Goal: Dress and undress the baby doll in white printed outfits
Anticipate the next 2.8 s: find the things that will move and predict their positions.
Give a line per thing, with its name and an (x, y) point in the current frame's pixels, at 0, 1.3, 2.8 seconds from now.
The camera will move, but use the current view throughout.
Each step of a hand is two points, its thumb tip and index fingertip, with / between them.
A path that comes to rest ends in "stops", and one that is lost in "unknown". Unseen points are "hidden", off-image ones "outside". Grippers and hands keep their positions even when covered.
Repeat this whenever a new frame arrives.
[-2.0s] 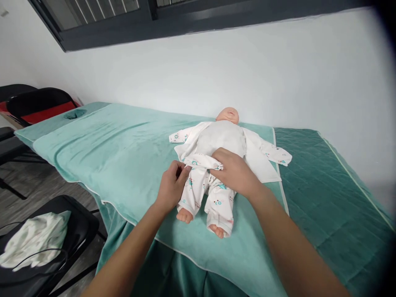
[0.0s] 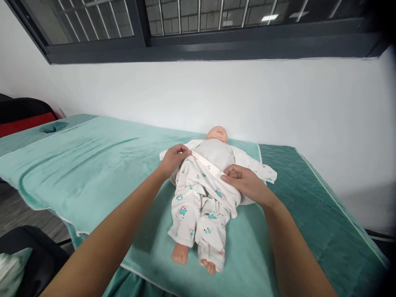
left hand: (192, 151)/(189, 154) (192, 158)/(188, 162) (191, 172)/(191, 165)
right hand: (224, 176)/(228, 179) (235, 169)/(237, 170) (229, 179)/(230, 179)

